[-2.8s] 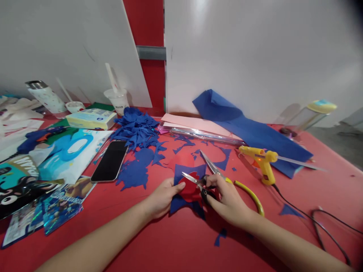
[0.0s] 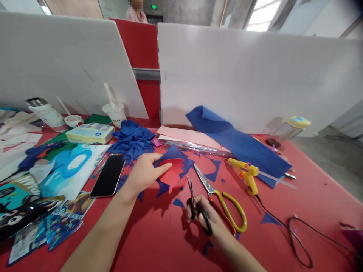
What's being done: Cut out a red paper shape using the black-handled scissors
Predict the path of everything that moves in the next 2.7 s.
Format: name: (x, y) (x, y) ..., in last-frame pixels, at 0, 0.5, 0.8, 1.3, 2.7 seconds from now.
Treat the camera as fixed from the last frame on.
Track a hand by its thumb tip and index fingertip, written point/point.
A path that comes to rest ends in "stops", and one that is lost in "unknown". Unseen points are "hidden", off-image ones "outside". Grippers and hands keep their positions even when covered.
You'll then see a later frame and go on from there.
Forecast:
red paper shape on blue sheet: (173, 171) (177, 177) (178, 178) (177, 178) (180, 181)
left hand: (173, 164)/(174, 161) (178, 169)/(179, 166) (178, 169)/(179, 168) (179, 169)/(179, 167) (181, 173)/(182, 173)

